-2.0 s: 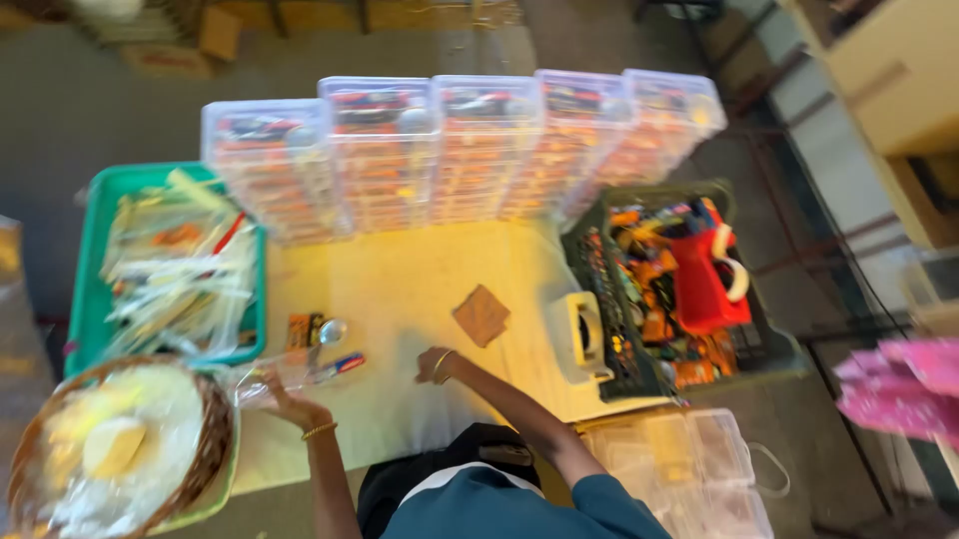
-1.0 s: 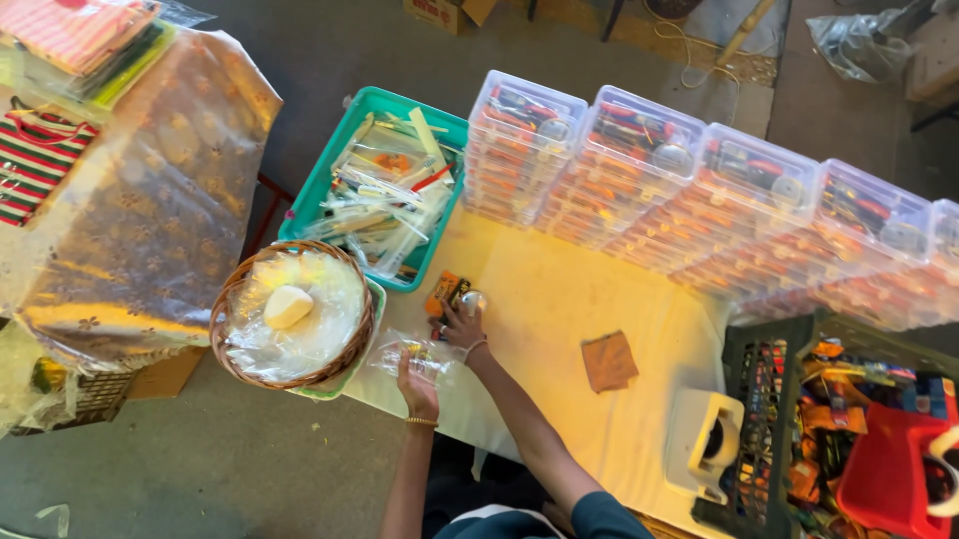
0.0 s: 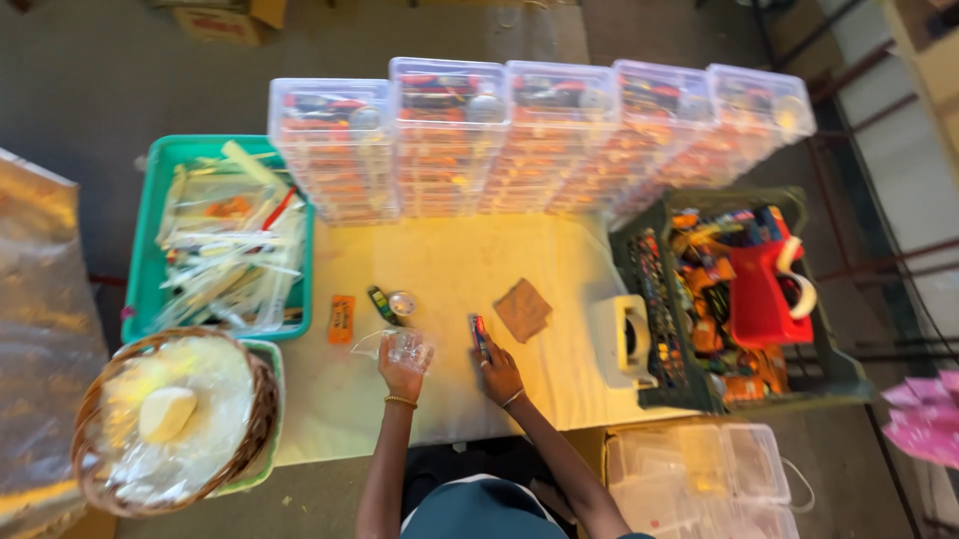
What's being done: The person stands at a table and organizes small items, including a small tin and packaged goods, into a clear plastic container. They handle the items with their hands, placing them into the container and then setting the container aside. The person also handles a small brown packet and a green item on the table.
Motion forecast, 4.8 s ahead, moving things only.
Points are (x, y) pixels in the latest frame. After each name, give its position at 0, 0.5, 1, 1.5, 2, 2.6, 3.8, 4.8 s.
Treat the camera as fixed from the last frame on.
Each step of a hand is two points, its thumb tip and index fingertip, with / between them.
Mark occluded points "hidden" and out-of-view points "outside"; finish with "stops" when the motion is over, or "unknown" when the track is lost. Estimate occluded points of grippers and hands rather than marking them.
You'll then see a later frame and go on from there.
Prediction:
clear plastic pouch: (396, 350) (430, 321) (430, 313) (441, 306) (456, 309) (471, 323) (445, 320) (457, 337)
small red and blue toothpaste pack: (478, 334) (506, 326) (517, 315) (501, 315) (504, 313) (500, 309) (478, 308) (459, 314)
left hand: (382, 338)/(394, 331) (413, 309)/(426, 305) (409, 306)/(425, 298) (427, 301)/(439, 284) (440, 312)/(452, 293) (467, 333)/(465, 301) (445, 346)/(445, 329) (430, 311)/(428, 301)
right hand: (485, 366)/(473, 347) (500, 351)/(500, 335) (531, 321)/(523, 308) (500, 324)/(497, 304) (510, 323)/(513, 306) (512, 321)/(513, 305) (482, 317)/(493, 303) (480, 325)/(488, 306)

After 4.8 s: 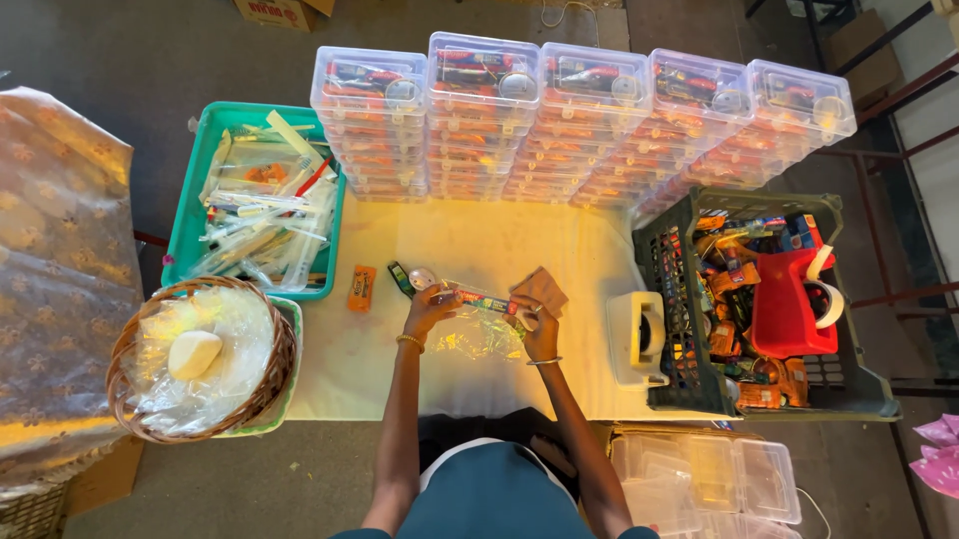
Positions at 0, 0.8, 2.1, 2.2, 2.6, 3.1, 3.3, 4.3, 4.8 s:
clear plastic pouch: (479, 325) (448, 343) (431, 303) (439, 306) (443, 314) (451, 311) (454, 311) (473, 335) (463, 345)
small red and blue toothpaste pack: (484, 301) (441, 318) (416, 297) (422, 299) (425, 304) (434, 292) (437, 290) (466, 311) (459, 324)
green and black sachet: (403, 280) (403, 280) (472, 327) (479, 330) (505, 304) (492, 286) (495, 282) (479, 325) (461, 337)
left hand: (456, 298)/(455, 289) (428, 324)/(427, 314) (405, 307)/(414, 301) (409, 310)/(416, 303) (416, 314)/(421, 305) (422, 308)/(422, 299) (424, 306)/(426, 298) (452, 322)/(454, 314) (449, 335)/(449, 328)
right hand: (503, 315)/(513, 297) (468, 328)/(480, 313) (482, 338)/(492, 327) (489, 332)/(499, 325) (515, 300)/(527, 297) (520, 288)/(523, 283) (517, 287)/(520, 281) (509, 318)/(506, 316) (508, 320)/(489, 331)

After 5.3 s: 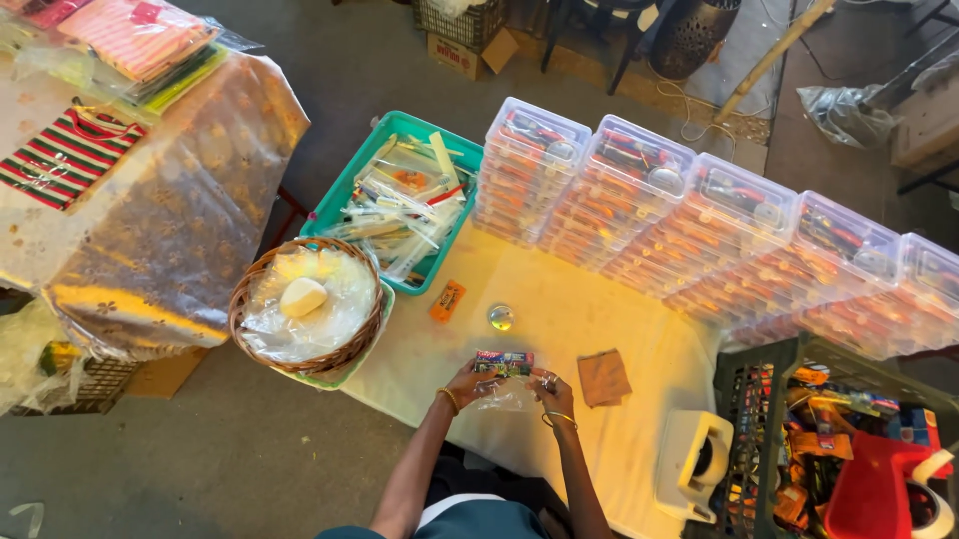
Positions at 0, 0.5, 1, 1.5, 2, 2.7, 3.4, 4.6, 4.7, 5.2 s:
clear plastic pouch: (503, 380) (513, 384) (527, 390) (524, 385) (526, 386) (532, 378) (523, 372) (521, 367) stops
small red and blue toothpaste pack: (503, 358) (513, 360) (532, 366) (535, 359) (534, 360) (529, 350) stops
green and black sachet: (501, 368) (510, 373) (529, 378) (529, 370) (528, 371) (527, 366) stops
orange sachet: (447, 301) (447, 301) (447, 301) (447, 301) (449, 305) (545, 368) (597, 383) (523, 381) (522, 379) (520, 369)
left hand: (496, 370)/(495, 358) (507, 374)/(504, 361) (527, 374)/(510, 347) (486, 338)/(480, 313) (447, 328)/(444, 316) (521, 372)/(541, 361) (490, 349)/(483, 329) (492, 357)/(490, 346) (492, 359)/(490, 346) (493, 369)/(489, 354)
right hand: (531, 379)/(532, 370) (540, 385)/(539, 376) (559, 397)/(556, 388) (556, 401)/(554, 389) (570, 392)/(570, 383) (570, 362)/(549, 365) (602, 394)/(606, 391) (540, 389)/(544, 381) (539, 388)/(546, 383) (569, 372)/(542, 376)

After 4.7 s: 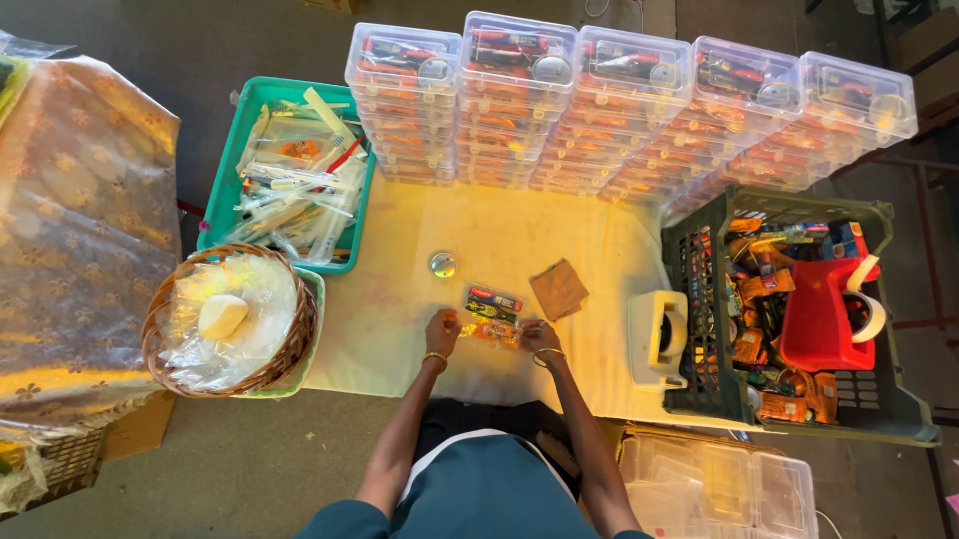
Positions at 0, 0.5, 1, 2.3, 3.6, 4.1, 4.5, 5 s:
clear plastic pouch: (490, 319) (494, 316) (496, 319) (495, 316) (489, 308) (501, 294) (511, 300) (514, 302)
small red and blue toothpaste pack: (494, 298) (499, 297) (502, 300) (501, 295) (492, 290) (498, 290) (524, 300) (534, 302)
green and black sachet: (491, 311) (496, 310) (499, 312) (500, 309) (488, 303) (498, 302) (508, 302) (522, 301)
orange sachet: (493, 332) (487, 324) (489, 326) (495, 324) (476, 316) (484, 311) (491, 307) (501, 301)
left hand: (461, 321)/(455, 309) (465, 330)/(457, 317) (469, 338)/(461, 320) (500, 365)/(493, 313) (513, 345)/(515, 340) (511, 321)/(521, 312) (497, 299)/(499, 298) (497, 299)/(495, 286)
right hand: (517, 332)/(522, 325) (539, 309)/(515, 321) (516, 323)/(516, 328) (520, 327)/(547, 317) (530, 335)/(536, 329) (523, 328)/(531, 279) (512, 313)/(526, 286) (527, 302)/(538, 297)

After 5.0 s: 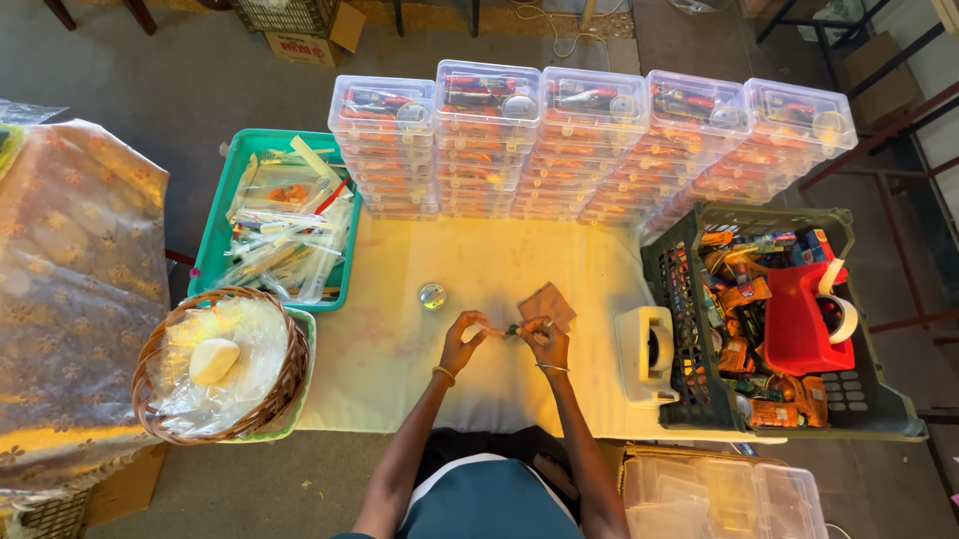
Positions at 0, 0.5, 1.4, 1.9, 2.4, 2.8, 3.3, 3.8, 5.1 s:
clear plastic pouch: (503, 331) (505, 331) (503, 330) (498, 330) (497, 326) (495, 326) (489, 314) (488, 334) (503, 322)
small red and blue toothpaste pack: (523, 329) (524, 328) (519, 329) (517, 327) (516, 325) (515, 325) (507, 317) (506, 333) (520, 320)
green and black sachet: (511, 329) (511, 328) (508, 329) (502, 332) (501, 328) (499, 328) (493, 316) (493, 334) (509, 320)
orange sachet: (491, 331) (491, 331) (488, 328) (484, 330) (483, 325) (482, 326) (475, 311) (477, 330) (492, 317)
left hand: (487, 329)/(485, 316) (484, 326)/(485, 320) (478, 320)/(478, 316) (465, 318)/(468, 315) (472, 312)/(464, 305) (474, 318)/(475, 305) (463, 312)/(466, 311) (474, 362)/(473, 361) (473, 401)/(465, 373)
right hand: (517, 330)/(527, 325) (526, 338)/(527, 317) (532, 324)/(531, 319) (530, 325)/(527, 323) (531, 325)/(528, 323) (525, 328)/(527, 322) (521, 321)/(527, 312) (520, 365)/(517, 360) outside

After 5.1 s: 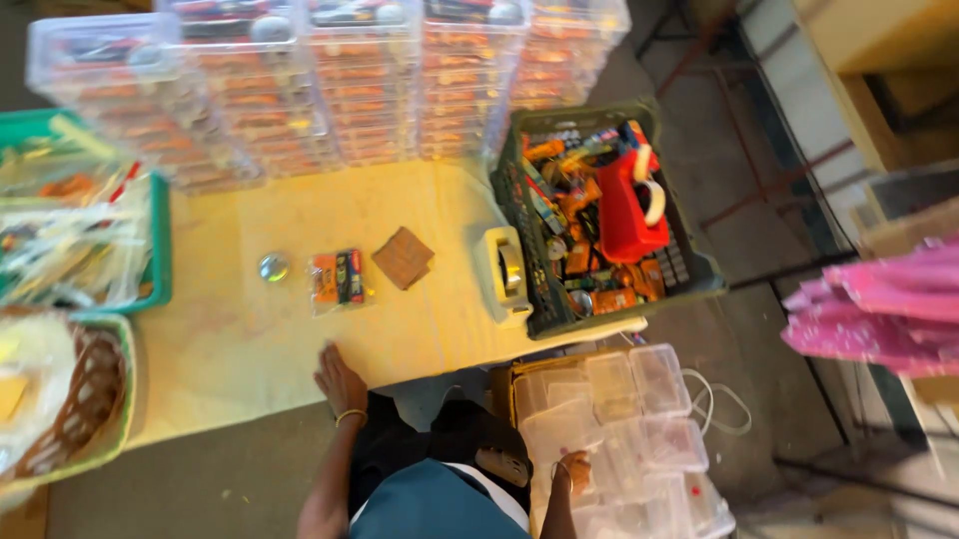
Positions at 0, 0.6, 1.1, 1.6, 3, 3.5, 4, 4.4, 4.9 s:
clear plastic container with lid: (560, 436) (619, 415) (701, 385) (365, 298) (341, 295) (351, 257) (340, 282) (322, 296) (306, 303)
left hand: (346, 367)/(330, 340) (360, 373)/(341, 350) (330, 306)/(352, 296) (314, 305)/(341, 295) (348, 303)/(310, 280) (295, 290)/(294, 275) (291, 291)/(295, 291) (288, 305)/(295, 311) (276, 318)/(278, 320)

